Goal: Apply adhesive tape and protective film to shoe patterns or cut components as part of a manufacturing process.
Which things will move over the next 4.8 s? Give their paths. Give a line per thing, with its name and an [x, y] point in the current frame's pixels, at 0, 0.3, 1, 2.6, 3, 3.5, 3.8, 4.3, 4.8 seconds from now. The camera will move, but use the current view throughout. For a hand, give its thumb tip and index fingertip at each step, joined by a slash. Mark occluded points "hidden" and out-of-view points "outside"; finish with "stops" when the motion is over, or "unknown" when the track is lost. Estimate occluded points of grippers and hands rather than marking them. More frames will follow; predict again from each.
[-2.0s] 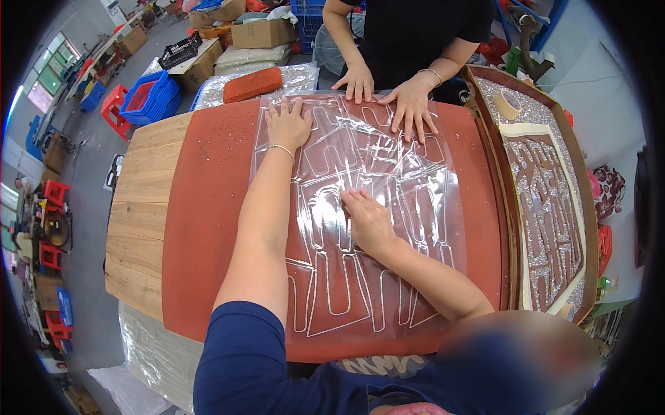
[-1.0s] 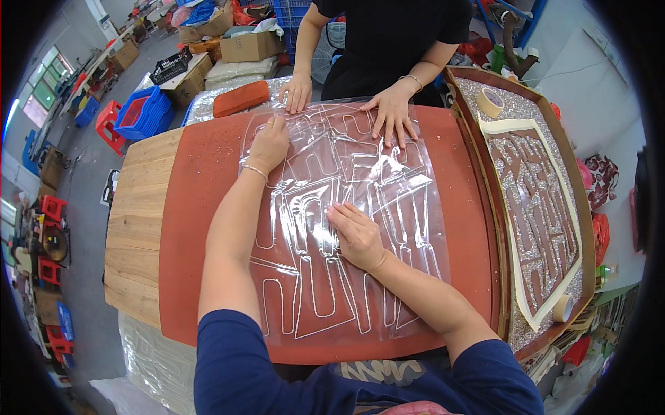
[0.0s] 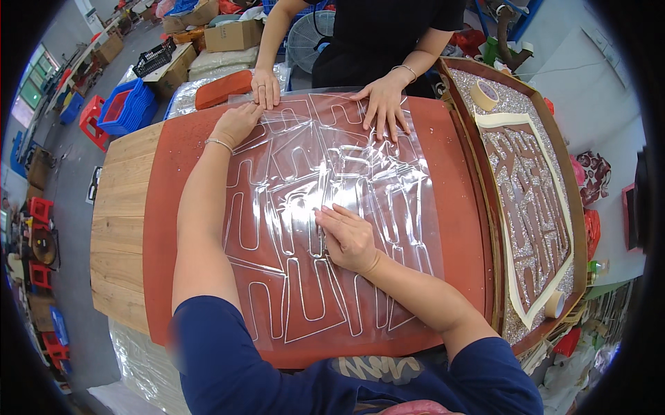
clear protective plastic film: [327, 207] [327, 207] [320, 213] [324, 364] outside outside outside outside outside
left hand: [255, 118]/[257, 112] [248, 127]/[248, 123] [244, 109]/[247, 101] outside outside outside outside outside outside
right hand: [330, 228]/[319, 217] [331, 228]/[322, 217] [330, 224]/[322, 215] [442, 386]/[439, 382] outside [428, 258]/[435, 227] [419, 252]/[413, 239] [404, 366]/[404, 360] [437, 314]/[438, 300]

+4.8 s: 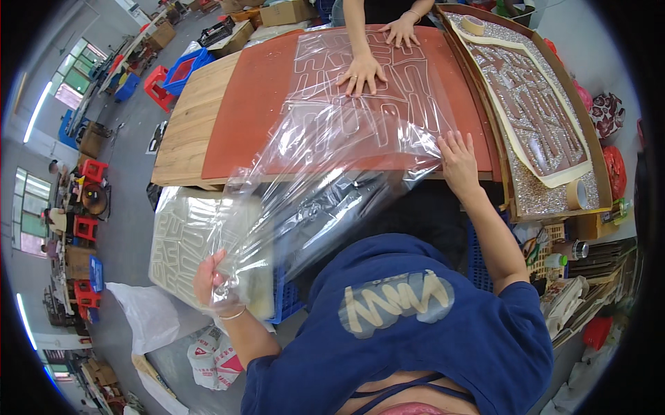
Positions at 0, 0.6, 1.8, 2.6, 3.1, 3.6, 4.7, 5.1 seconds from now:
clear protective plastic film: [306, 197] [260, 195] [151, 152] [198, 122] [203, 123] stops
left hand: [217, 272]/[206, 254] [138, 279]/[142, 274] [82, 60]/[81, 52] [210, 106]/[210, 111] [249, 144]/[244, 146] [266, 159]/[260, 159] [350, 33]/[329, 22] [317, 80]/[308, 59]
right hand: [445, 153]/[443, 138] [332, 251]/[339, 236] [194, 146]/[199, 174] [245, 127]/[246, 150] [260, 119]/[261, 130] [519, 127]/[535, 110] [554, 157]/[567, 154] [553, 158]/[569, 152]

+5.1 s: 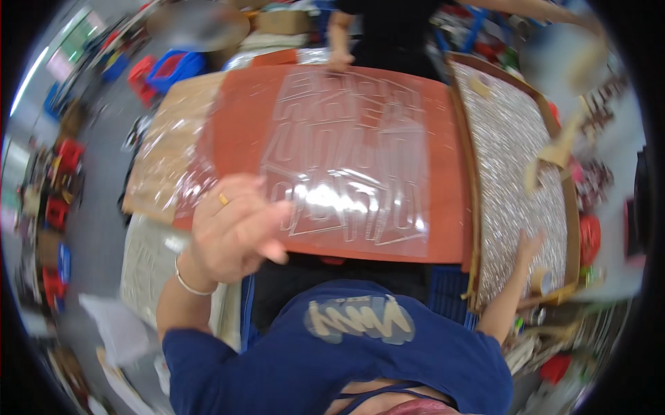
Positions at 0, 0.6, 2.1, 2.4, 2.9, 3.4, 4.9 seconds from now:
brown cut-out stencil with masking tape border: [587, 119] [575, 112] [339, 141] [340, 154] [340, 161] [338, 167] [337, 172]
left hand: [294, 264]/[285, 213] [464, 151]/[418, 76] [211, 219]/[212, 210] [214, 220]/[216, 214] [236, 226]/[240, 219] [236, 225]/[237, 226] [232, 223]/[234, 221]
right hand: [524, 231]/[542, 227] [535, 197]/[529, 194] [428, 212]/[432, 200] [432, 210]/[435, 199] [437, 209]/[441, 193] [432, 217]/[432, 208] [428, 218]/[428, 213]

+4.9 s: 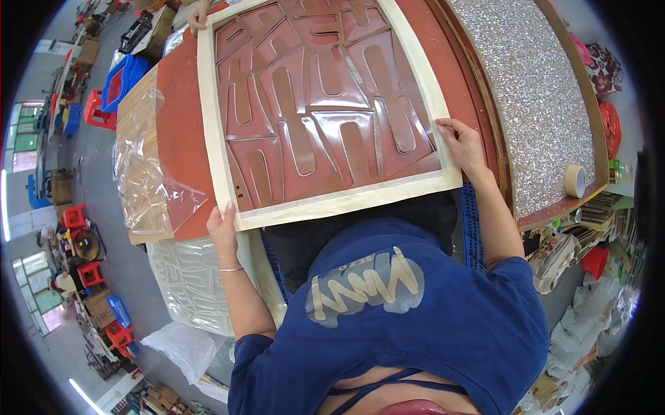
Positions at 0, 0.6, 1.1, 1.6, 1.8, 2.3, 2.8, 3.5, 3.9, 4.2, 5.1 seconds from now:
brown cut-out stencil with masking tape border: [317, 104] [319, 104] [313, 101] [305, 102] [301, 104] [304, 99] [305, 100] [302, 100] [302, 104] [302, 105] [301, 98]
right hand: [441, 129]/[438, 122] [439, 128]/[436, 121] [438, 129]/[433, 110] [369, 163]/[363, 134] [368, 164]/[362, 135] [367, 165]/[361, 144] [369, 164]/[358, 146] [313, 169]/[309, 157] [314, 168]/[309, 160] [313, 169]/[308, 160] [267, 160]/[252, 148]

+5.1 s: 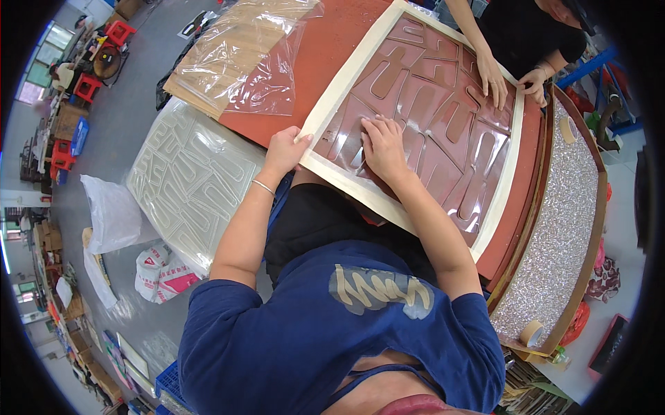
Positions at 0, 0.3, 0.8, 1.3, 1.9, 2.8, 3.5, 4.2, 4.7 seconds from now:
left hand: [310, 136]/[305, 143] [311, 138]/[305, 146] [306, 140]/[293, 138] [375, 111]/[355, 79] [384, 121]/[365, 87] [368, 116]/[356, 84] [371, 116]/[357, 84] [374, 118]/[363, 87] [374, 118]/[363, 90]
right hand: [364, 137]/[365, 118] [365, 139]/[365, 127] [351, 150]/[363, 127] [373, 138]/[367, 130] [386, 92]/[390, 86] [401, 87]/[401, 79] [384, 102]/[385, 100] [385, 102]/[384, 90] [388, 91]/[387, 84]

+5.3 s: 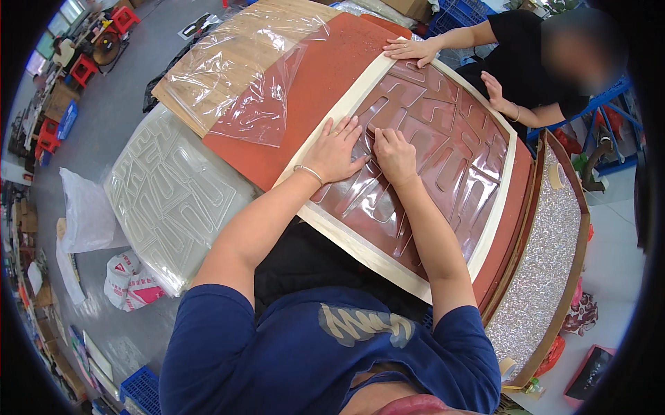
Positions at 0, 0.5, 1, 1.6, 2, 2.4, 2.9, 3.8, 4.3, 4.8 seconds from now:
left hand: [365, 158]/[358, 126] [366, 159]/[359, 128] [364, 158]/[358, 128] [362, 156]/[354, 121] [363, 159]/[355, 125] [367, 164]/[366, 130] [368, 166]/[364, 135] [366, 157]/[358, 122] [320, 111]/[315, 96] [328, 193]/[304, 153]
right hand: [378, 139]/[378, 133] [382, 135]/[384, 125] [375, 142]/[375, 133] [378, 122]/[385, 115] [402, 93]/[405, 90] [401, 91]/[403, 88] [396, 93]/[398, 89] [457, 119]/[474, 115] [483, 160]/[489, 155] [453, 173]/[469, 156]

